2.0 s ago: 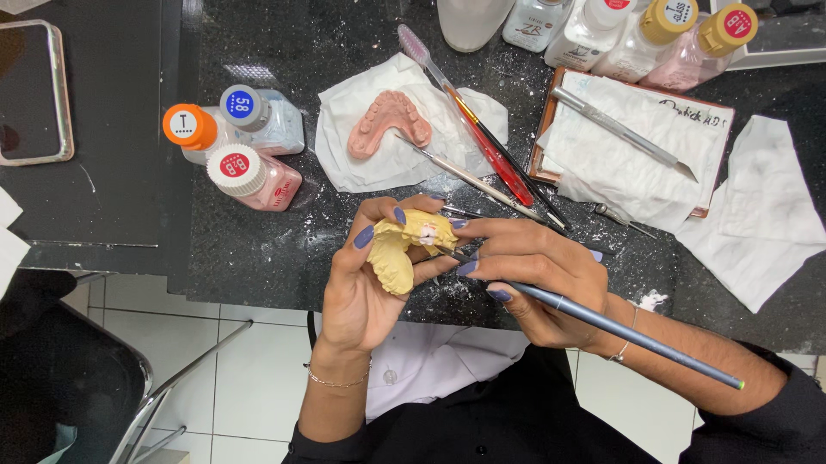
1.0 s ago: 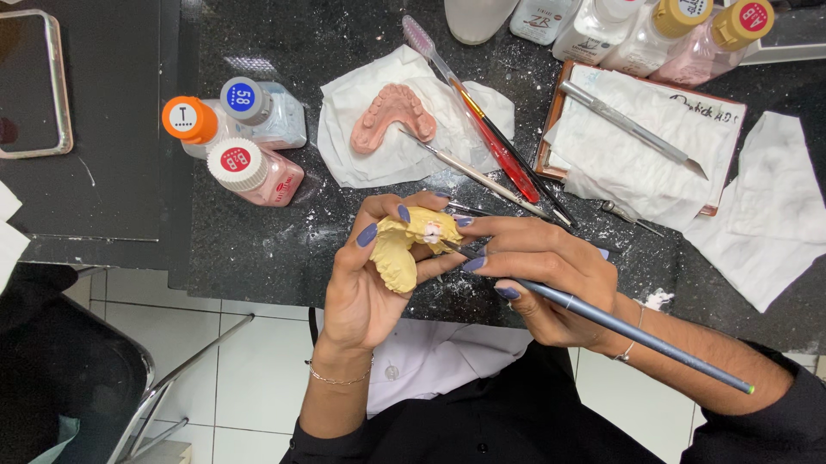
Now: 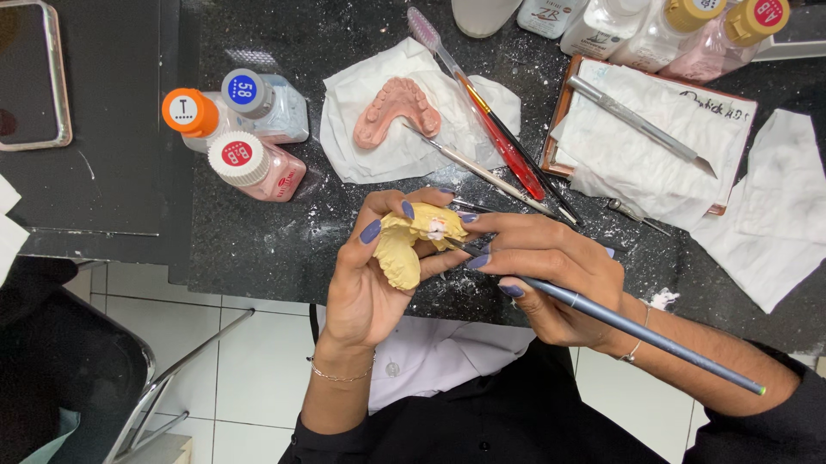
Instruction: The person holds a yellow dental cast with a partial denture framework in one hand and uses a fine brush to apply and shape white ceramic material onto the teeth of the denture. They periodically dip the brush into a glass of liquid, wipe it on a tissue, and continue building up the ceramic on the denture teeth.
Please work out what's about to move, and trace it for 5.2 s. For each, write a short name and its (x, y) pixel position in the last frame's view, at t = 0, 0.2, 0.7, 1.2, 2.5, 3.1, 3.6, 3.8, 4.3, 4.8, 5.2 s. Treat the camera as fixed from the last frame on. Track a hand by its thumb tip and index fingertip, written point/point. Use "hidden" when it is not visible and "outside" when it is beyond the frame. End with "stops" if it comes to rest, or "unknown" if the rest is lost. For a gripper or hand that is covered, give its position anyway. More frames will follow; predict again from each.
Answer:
blue-gray fine brush: (604, 314) (600, 315) (607, 316) (608, 315) (598, 308) (598, 313) (607, 315) (620, 290) (645, 280) (652, 285) (637, 275)
left hand: (371, 225)/(405, 216) (370, 225)/(403, 216) (371, 224)/(404, 216) (372, 223)/(405, 214) (371, 223)/(406, 216) (370, 225)/(405, 215) (372, 224)/(406, 214) (366, 217)/(407, 204) (363, 218)/(425, 205) (360, 221)/(429, 209) (351, 223)/(421, 209)
right hand: (497, 279)/(490, 261) (497, 277)/(490, 259) (499, 281)/(492, 259) (501, 280)/(494, 258) (500, 281)/(492, 258) (495, 282)/(489, 261) (509, 285)/(502, 261) (538, 256)/(541, 231) (558, 239)/(551, 214) (554, 240)/(547, 220) (544, 225)/(541, 210)

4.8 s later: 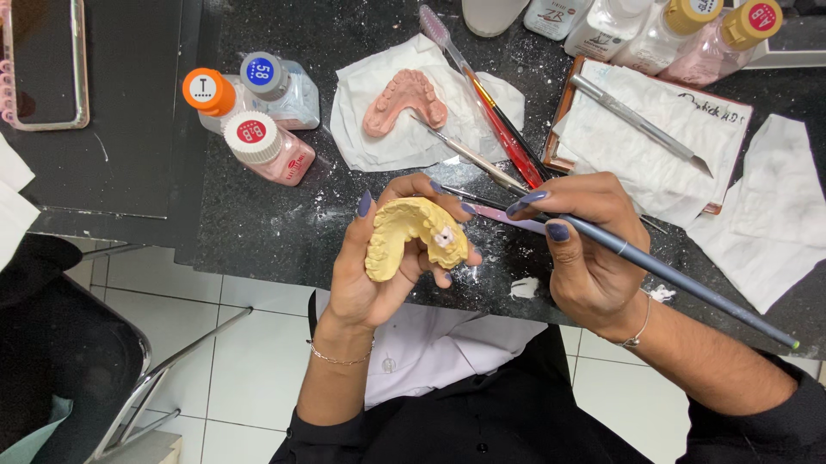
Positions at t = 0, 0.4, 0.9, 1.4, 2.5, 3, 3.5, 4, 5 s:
yellow dental cast: (412, 224) (409, 221) (436, 174) (467, 110) (471, 188) (475, 176) (473, 165) (480, 139) (476, 147)
blue-gray fine brush: (641, 260) (627, 252) (672, 225) outside outside outside outside (478, 341) (400, 362)
left hand: (365, 197)/(431, 191) (357, 198)/(424, 189) (377, 156)/(453, 124) (431, 77)/(507, 83) (440, 154)/(505, 179) (456, 133)/(516, 169) (451, 124)/(523, 158) (465, 91)/(529, 137) (450, 97)/(524, 141)
right hand: (550, 217)/(544, 200) (541, 205)/(538, 190) (597, 176)/(593, 147) (810, 126)/(771, 112) outside/(801, 227) outside (729, 15)/(692, 0) (466, 334)/(443, 346) (407, 380)/(371, 367)

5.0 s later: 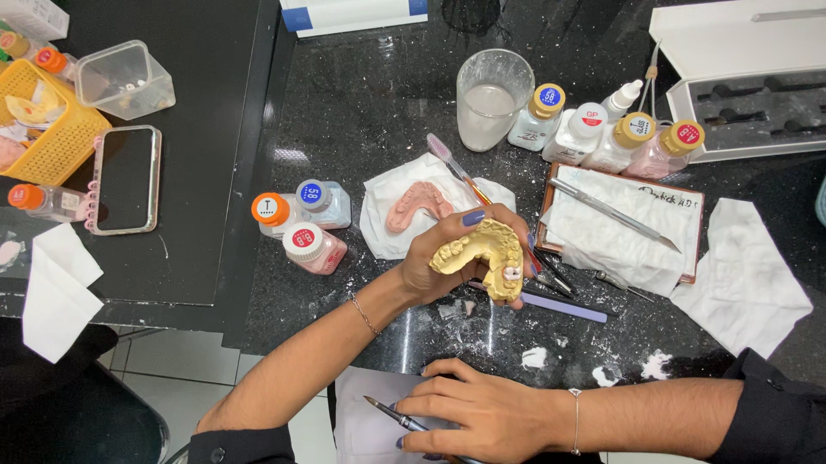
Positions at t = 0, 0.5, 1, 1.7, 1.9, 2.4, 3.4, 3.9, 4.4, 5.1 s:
yellow dental cast: (484, 249) (484, 249) (485, 245) (483, 240) (484, 240) (486, 243) (487, 245) (501, 294) (502, 306) (507, 309)
blue-gray fine brush: (432, 436) (432, 436) (670, 386) (590, 100) (580, 96) (562, 94) (629, 62) (592, 121) (548, 144) (672, 106)
left hand: (462, 216)/(521, 241) (463, 219)/(522, 239) (466, 215)/(524, 221) (462, 209)/(520, 185) (465, 209)/(523, 192) (465, 213)/(527, 195) (470, 214)/(533, 213) (493, 265)/(543, 288) (500, 283)/(541, 314) (507, 287)/(547, 311)
right hand: (440, 453)/(407, 441) (442, 452)/(410, 443) (575, 343)/(559, 313) (563, 101)/(576, 93) (569, 106)/(570, 96) (559, 103)/(558, 92) (645, 71)/(636, 58) (614, 93)/(596, 115) (550, 123)/(546, 129) (714, 82)/(666, 94)

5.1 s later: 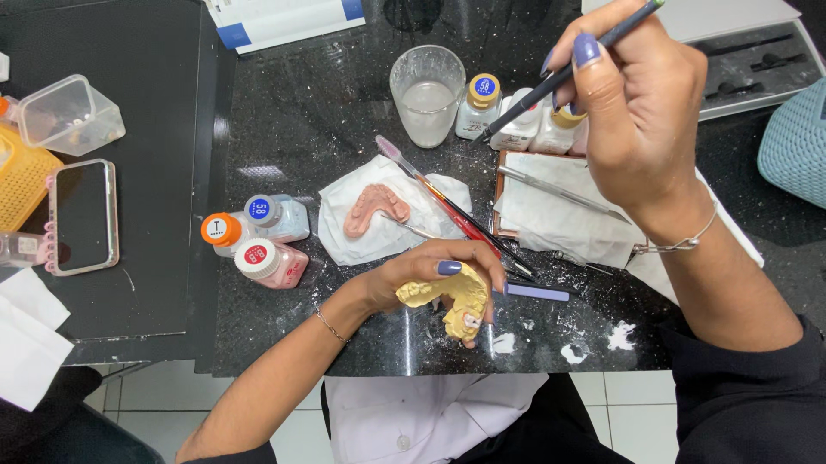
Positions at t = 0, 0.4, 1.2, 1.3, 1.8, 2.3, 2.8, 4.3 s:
yellow dental cast: (454, 289) (454, 280) (448, 295) (445, 292) (445, 297) (438, 313) (446, 323) (442, 315)
blue-gray fine brush: (568, 72) (607, 51) (735, 81) (744, 74) (797, 115) (784, 276) (782, 280) (792, 261)
left hand: (448, 266)/(496, 287) (438, 257)/(494, 278) (437, 273)/(488, 286) (436, 271)/(485, 283) (429, 277)/(487, 285) (428, 294)/(481, 309) (433, 306)/(483, 318) (434, 297)/(483, 314)
right hand: (596, 43)/(564, 61) (648, 16)/(614, 52) outside outside outside outside outside/(820, 299) outside/(814, 267)

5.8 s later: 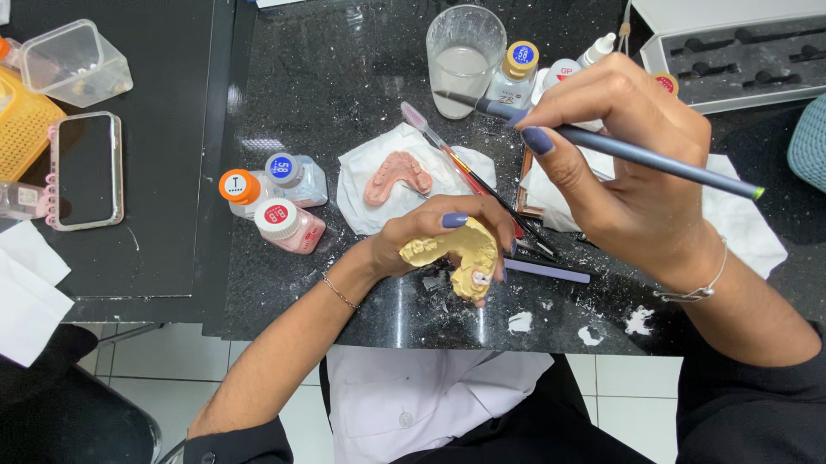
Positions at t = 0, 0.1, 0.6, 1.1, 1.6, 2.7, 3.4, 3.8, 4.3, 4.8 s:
yellow dental cast: (461, 247) (459, 245) (459, 240) (460, 240) (463, 240) (447, 181) stops
blue-gray fine brush: (596, 143) (606, 145) (629, 143) (633, 141) (650, 154) (565, 260) (547, 254) (544, 253) (560, 239) (611, 235)
left hand: (447, 220)/(500, 246) (443, 216)/(500, 242) (446, 212)/(500, 237) (446, 212)/(502, 239) (447, 210)/(502, 238) (422, 153)/(477, 163) stops
right hand: (533, 130)/(540, 123) (531, 131)/(534, 130) (571, 123)/(556, 116) (583, 135)/(556, 141) (630, 151)/(589, 129) (534, 266)/(527, 269) (509, 261)/(509, 262) (506, 260)/(505, 262) (541, 243)/(527, 251) (591, 240)/(583, 240)

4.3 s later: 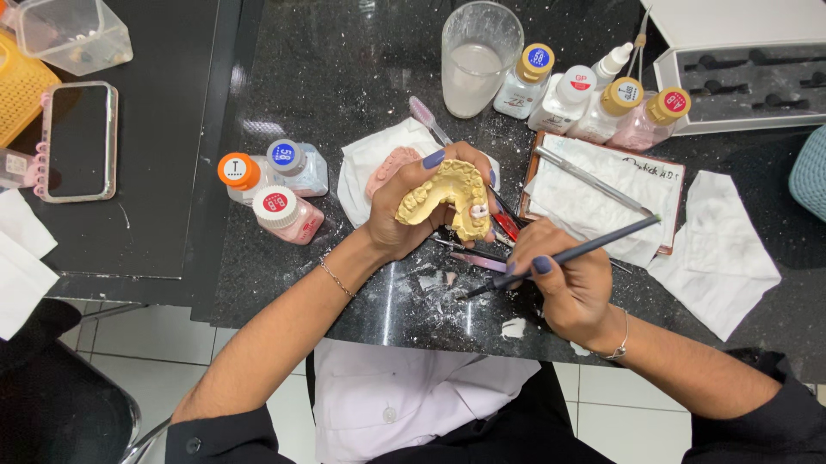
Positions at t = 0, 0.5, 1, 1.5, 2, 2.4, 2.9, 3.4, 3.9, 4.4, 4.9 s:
blue-gray fine brush: (558, 258) (609, 260) (566, 249) (552, 242) (546, 244) (556, 250) (548, 247) stops
right hand: (538, 261)/(523, 267) (589, 262)/(580, 261) (548, 245)/(540, 249) (536, 239)/(525, 244) (527, 241)/(514, 245) (537, 244)/(524, 242) (530, 243)/(518, 243) (543, 236)/(529, 238) (532, 238)/(517, 239) stops

